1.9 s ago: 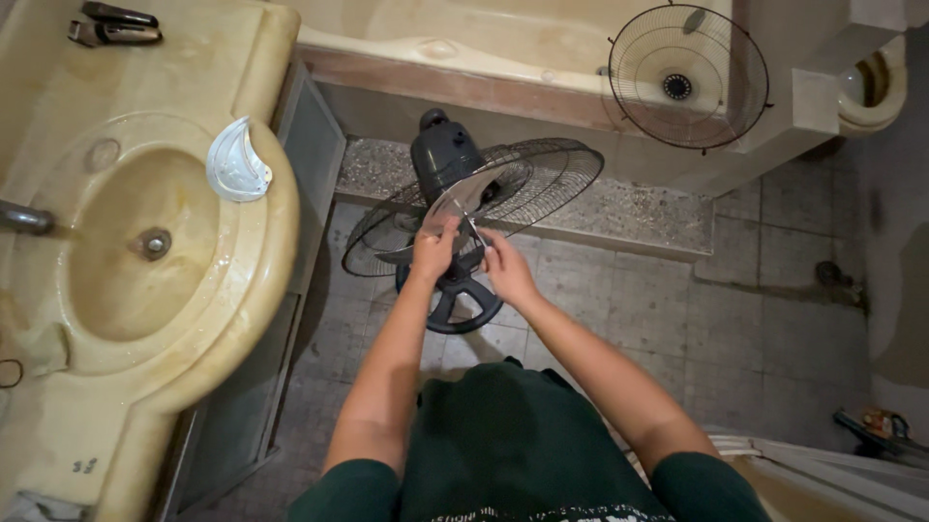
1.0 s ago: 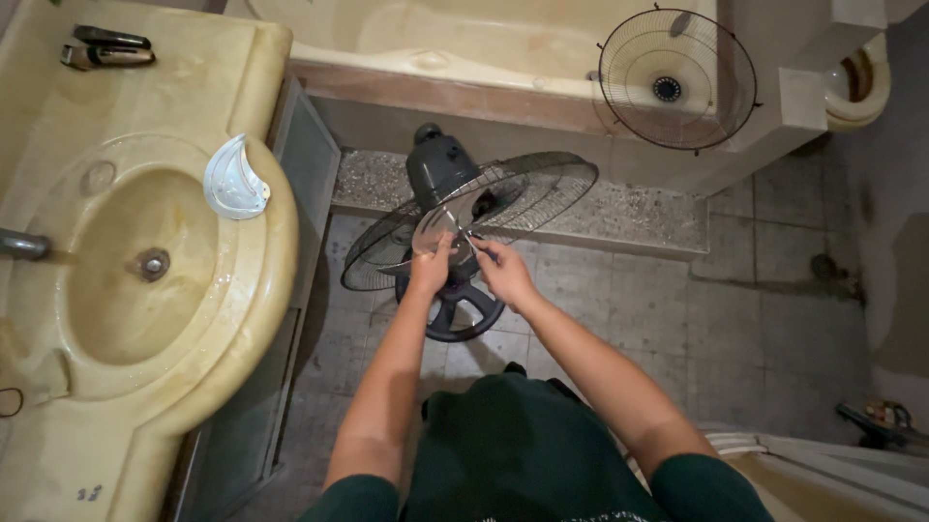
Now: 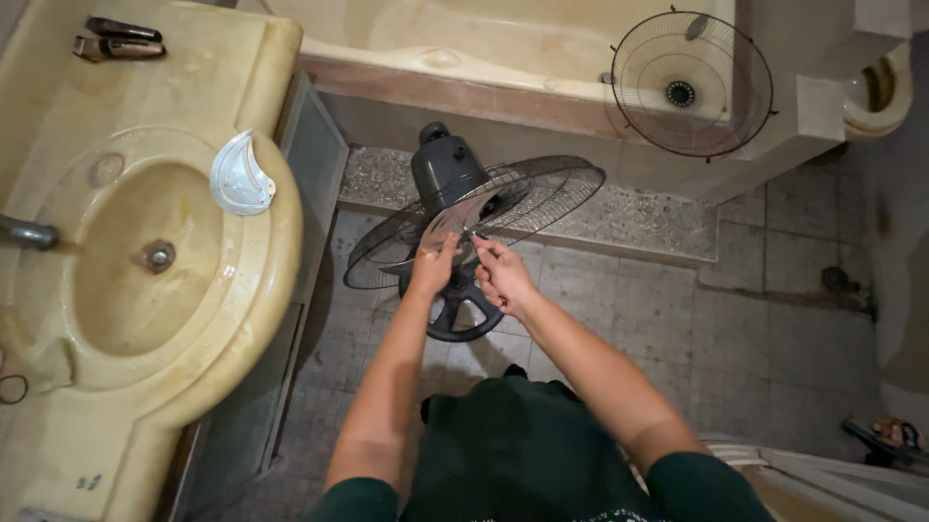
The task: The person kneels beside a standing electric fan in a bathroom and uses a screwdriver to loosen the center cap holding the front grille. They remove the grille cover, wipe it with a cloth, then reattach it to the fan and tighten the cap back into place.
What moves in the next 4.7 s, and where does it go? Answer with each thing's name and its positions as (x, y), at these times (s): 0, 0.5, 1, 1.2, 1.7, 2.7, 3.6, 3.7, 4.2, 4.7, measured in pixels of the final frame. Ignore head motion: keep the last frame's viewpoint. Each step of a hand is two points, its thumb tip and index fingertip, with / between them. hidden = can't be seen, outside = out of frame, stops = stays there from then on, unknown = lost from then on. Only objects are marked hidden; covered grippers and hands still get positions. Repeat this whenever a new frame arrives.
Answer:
screwdriver with yellow handle: (482, 245) (500, 252) (509, 243) (502, 244) (456, 271) (185, 463) (9, 517) (8, 516) outside (174, 435)
black standing electric fan: (466, 210) (469, 215) (472, 219) (471, 218) (471, 222) (480, 237) stops
left hand: (458, 227)/(460, 226) (452, 236)/(450, 234) (446, 245)/(442, 228) (433, 243)/(444, 239) (448, 265)/(461, 276) (206, 468)/(201, 461) outside outside outside (144, 487)/(141, 480)
right hand: (481, 249)/(472, 240) (490, 259)/(488, 257) (479, 235)/(477, 233) (474, 238)/(471, 235) (461, 272)/(454, 241) (183, 471)/(186, 459) (22, 518)/(19, 511) (17, 517)/(18, 509) outside/(1, 508) (161, 448)/(174, 439)

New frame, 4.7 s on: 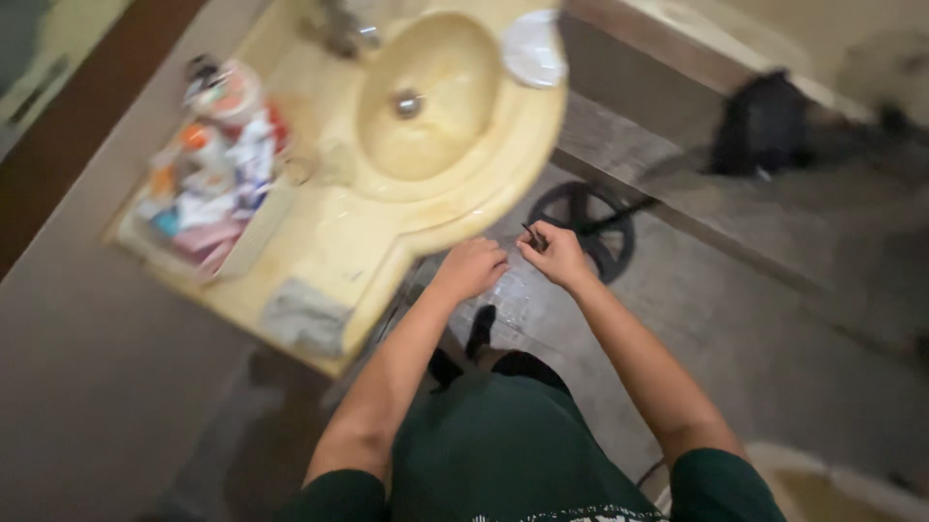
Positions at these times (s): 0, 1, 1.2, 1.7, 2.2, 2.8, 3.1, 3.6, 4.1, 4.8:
screwdriver with yellow handle: (534, 236) (804, 192) (807, 188) (854, 182) (847, 192) (838, 180) (838, 180) (842, 177) (837, 174) (822, 186)
black standing electric fan: (740, 167) (858, 162) (857, 158) (859, 148) (863, 145) (860, 143) (863, 142) (863, 140) (857, 138) (840, 139)
left hand: (507, 270)/(499, 265) (769, 245)/(757, 243) (768, 241)/(753, 239) (802, 182)/(786, 168) (799, 174)/(798, 162) (790, 176)/(790, 166) (796, 175)/(795, 165) (794, 172)/(791, 165) (786, 172)/(780, 162) (786, 165)/(777, 163)
right hand: (520, 244)/(529, 241) (805, 202)/(806, 185) (817, 195)/(816, 186) (846, 178)/(850, 167) (826, 179)/(822, 176) (811, 172)/(810, 170) (811, 171)/(810, 168) (815, 167)/(816, 163) (809, 163)/(812, 165) (810, 184)/(812, 179)

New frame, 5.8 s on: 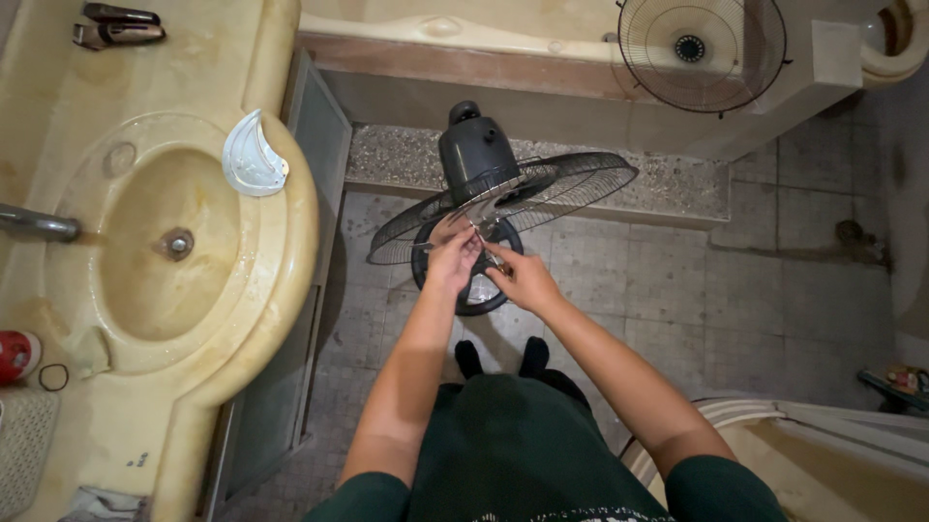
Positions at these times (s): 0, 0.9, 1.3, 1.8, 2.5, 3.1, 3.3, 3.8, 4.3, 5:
screwdriver with yellow handle: (491, 257) (490, 254) (498, 259) (496, 253) (503, 255) (513, 255) stops
left hand: (473, 223)/(470, 217) (474, 227)/(465, 210) (480, 223)/(470, 211) (477, 224)/(465, 206) (475, 222)/(479, 213) (480, 224)/(475, 210) (482, 227)/(483, 214) stops
right hand: (489, 272)/(487, 242) (495, 260)/(488, 241) (493, 269)/(496, 252) (499, 257)/(491, 252) (506, 259)/(505, 265) (511, 258)/(515, 261) (518, 254)/(514, 266) (516, 259)/(522, 261) (523, 254)/(517, 263) (523, 245)/(513, 260)

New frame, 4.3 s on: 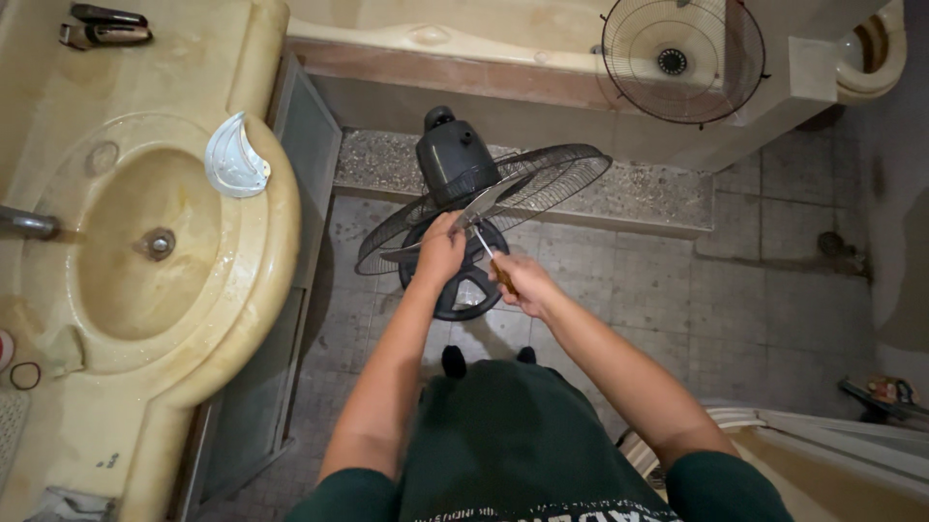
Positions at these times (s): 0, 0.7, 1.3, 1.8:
left hand: (459, 232)/(464, 215) (461, 218)/(460, 211) (457, 211)/(456, 198) (459, 202)/(463, 187)

